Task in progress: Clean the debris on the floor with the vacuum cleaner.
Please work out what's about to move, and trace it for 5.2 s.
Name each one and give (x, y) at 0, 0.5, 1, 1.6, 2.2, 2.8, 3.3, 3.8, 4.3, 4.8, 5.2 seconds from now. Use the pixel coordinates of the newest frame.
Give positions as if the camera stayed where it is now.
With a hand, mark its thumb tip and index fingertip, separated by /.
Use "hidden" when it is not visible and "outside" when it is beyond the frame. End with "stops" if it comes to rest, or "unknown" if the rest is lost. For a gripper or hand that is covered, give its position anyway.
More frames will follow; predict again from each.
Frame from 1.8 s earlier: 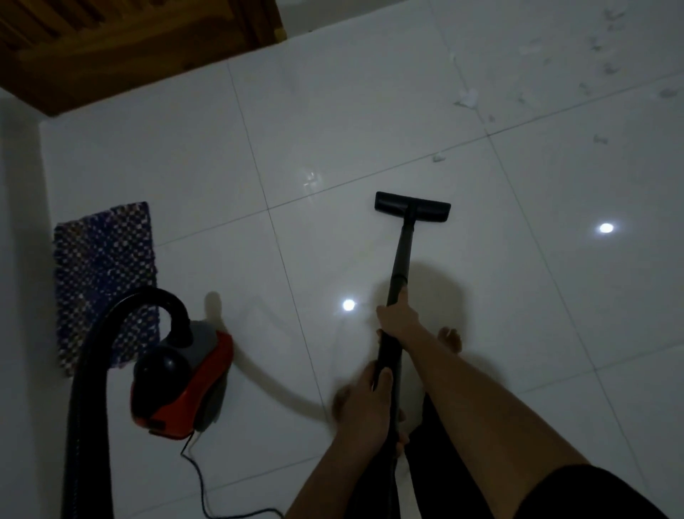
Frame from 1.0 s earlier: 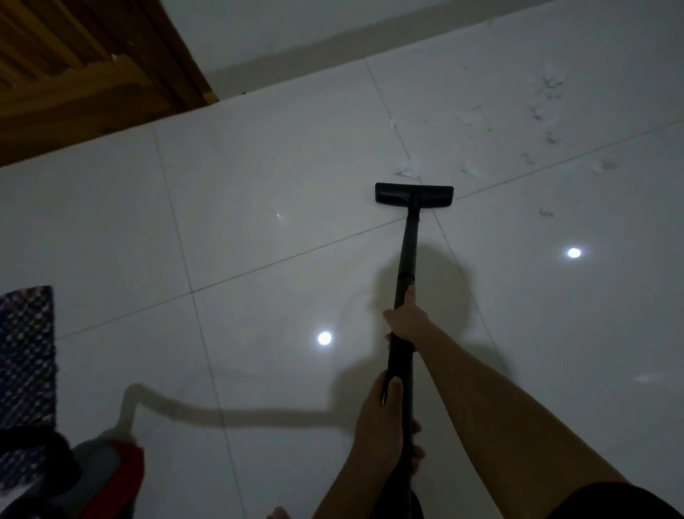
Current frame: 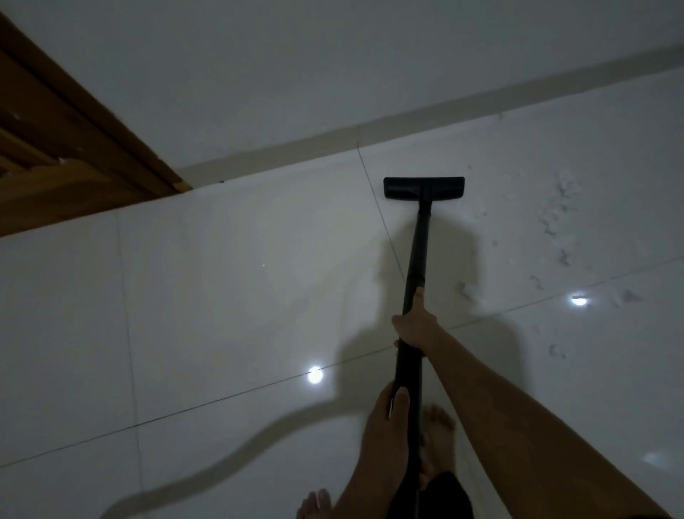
black vacuum wand with hose and floor nozzle: (413, 310) (487, 237) (537, 216) (564, 214) (576, 223) (530, 263) (519, 333) (521, 405) (529, 484) outside outside
left hand: (404, 387)/(412, 377) (502, 272)/(508, 274) (559, 231)/(561, 236) (583, 213)/(578, 220) (598, 221)/(596, 229) (550, 272)/(553, 280) (538, 361)/(541, 362) (551, 462)/(560, 460) outside outside outside
right hand: (395, 322)/(418, 287) (464, 241)/(480, 210) (513, 213)/(530, 184) (544, 194)/(560, 182) (552, 207)/(564, 194) (505, 243)/(523, 222) (496, 298)/(515, 275) (493, 359)/(505, 333) (497, 424)/(513, 386) (498, 515)/(514, 463) outside

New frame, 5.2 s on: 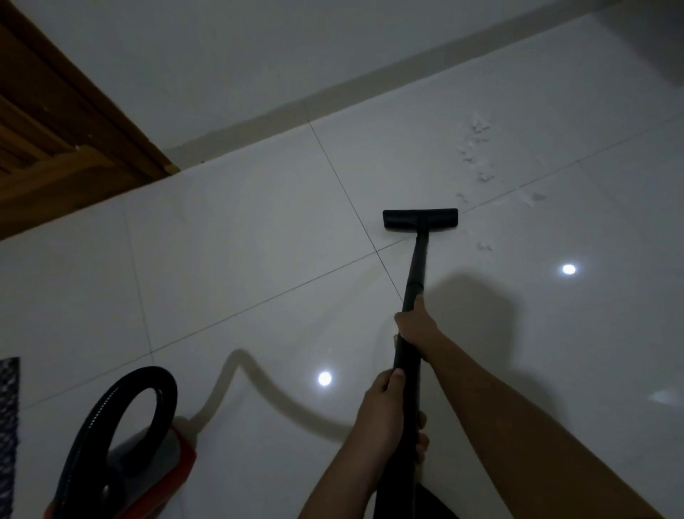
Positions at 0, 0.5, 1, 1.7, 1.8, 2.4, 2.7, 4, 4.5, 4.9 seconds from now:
black vacuum wand with hose and floor nozzle: (409, 336) (432, 441) (473, 402) (491, 232) (491, 212) (504, 139) (522, 120) (549, 195) (552, 255) (534, 291)
left hand: (396, 369)/(412, 375) (416, 502)/(436, 517) (470, 448)/(480, 455) (491, 240)/(501, 249) (490, 222)/(501, 231) (508, 133)/(517, 144) (527, 108)/(540, 115) (553, 187)/(559, 203) (567, 258)/(574, 267) (565, 300)/(554, 309)
right hand: (399, 323)/(419, 297) (424, 412)/(442, 385) (454, 378)/(477, 352) (471, 230)/(492, 213) (471, 217)/(493, 199) (487, 144)/(504, 131) (506, 123)/(520, 113) (531, 194)/(554, 184) (529, 250)/(549, 237) (513, 284)/(538, 266)

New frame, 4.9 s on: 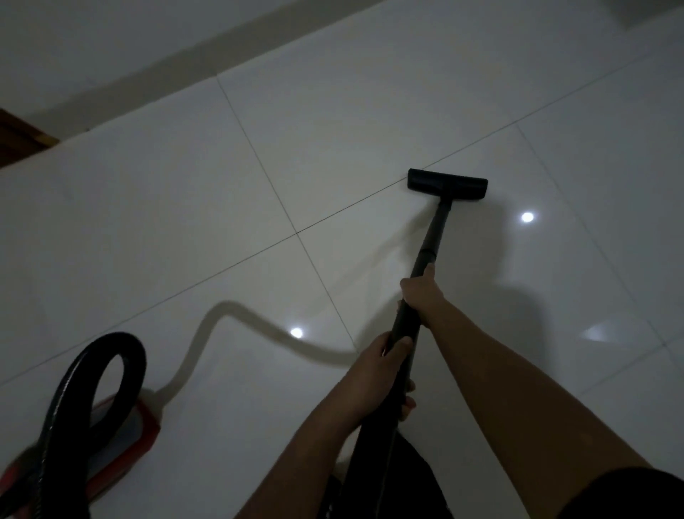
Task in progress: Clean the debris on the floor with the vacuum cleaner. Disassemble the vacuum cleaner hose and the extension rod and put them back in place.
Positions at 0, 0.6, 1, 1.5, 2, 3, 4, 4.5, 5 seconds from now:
black vacuum wand with hose and floor nozzle: (409, 306) (300, 311) (263, 274) (233, 271) (162, 292) outside outside outside outside
left hand: (414, 336)/(413, 337) (264, 361)/(269, 313) (223, 302)/(233, 261) (153, 268)/(141, 249) (77, 313)/outside outside outside outside outside
right hand: (401, 290)/(432, 265) (315, 277)/(339, 278) (279, 294)/(284, 254) (258, 276)/(253, 250) (196, 294)/(195, 267) outside outside outside (13, 401)/outside

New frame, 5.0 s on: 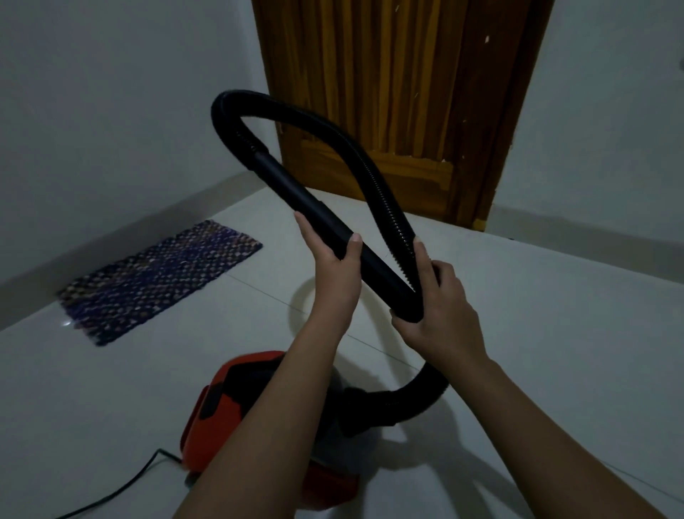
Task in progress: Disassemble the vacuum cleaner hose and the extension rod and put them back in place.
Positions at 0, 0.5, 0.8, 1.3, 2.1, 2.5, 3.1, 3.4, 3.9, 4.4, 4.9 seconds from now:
black vacuum wand with hose and floor nozzle: (379, 278) (355, 282) (345, 279) (349, 283) (367, 286) (368, 290) (377, 290) (377, 285) (374, 263) outside outside
red and black vacuum cleaner canister: (273, 426) (273, 426) (273, 426) (273, 426) (273, 426) (273, 426) (305, 429) (305, 426) (283, 410) outside outside
left hand: (359, 232)/(298, 204) (315, 237)/(264, 213) (185, 327)/(182, 312) (215, 389)/(214, 388) (237, 389)/(232, 388) (240, 382)/(234, 391) (326, 372)/(333, 339) (324, 374)/(334, 338) (297, 393)/(320, 354) outside outside
right hand: (391, 312)/(417, 237) (368, 313)/(385, 241) (369, 319)/(378, 246) (367, 318)/(376, 248) (383, 313)/(387, 245) (385, 320)/(390, 251) (391, 316)/(398, 247) (390, 311)/(398, 245) (383, 297)/(391, 223) outside outside

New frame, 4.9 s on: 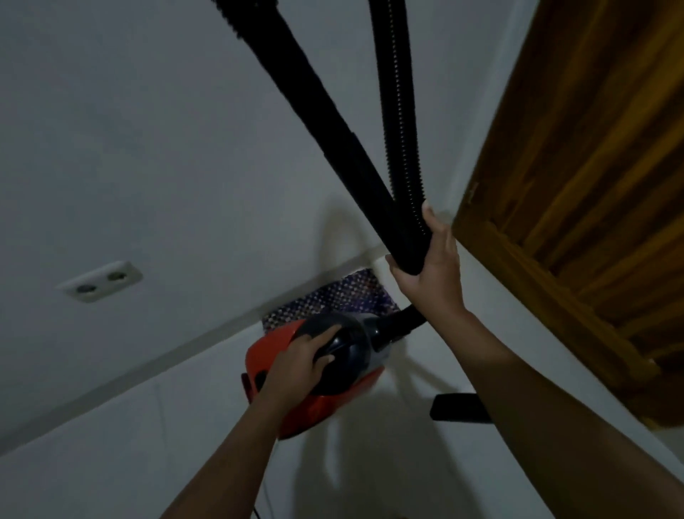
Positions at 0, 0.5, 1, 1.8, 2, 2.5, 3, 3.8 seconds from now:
black vacuum wand with hose and floor nozzle: (404, 235) (339, 194) (340, 223) (362, 237) (363, 237) (351, 254) (342, 262) (344, 262)
red and black vacuum cleaner canister: (318, 369) (296, 303) (305, 312) (319, 314) (316, 314) (312, 315) stops
left hand: (331, 357)/(337, 323) (304, 296)/(302, 274) (300, 300)/(295, 283) (311, 298)/(313, 283) (311, 298)/(313, 283) (311, 297)/(312, 283) (312, 296)/(310, 283) (311, 295)/(305, 287)
right hand: (390, 262)/(424, 205) (327, 208)/(349, 173) (327, 237)/(342, 211) (352, 251)/(367, 230) (356, 251)/(369, 234) (347, 265)/(351, 247) (337, 274)/(341, 256) (340, 280)/(340, 268)

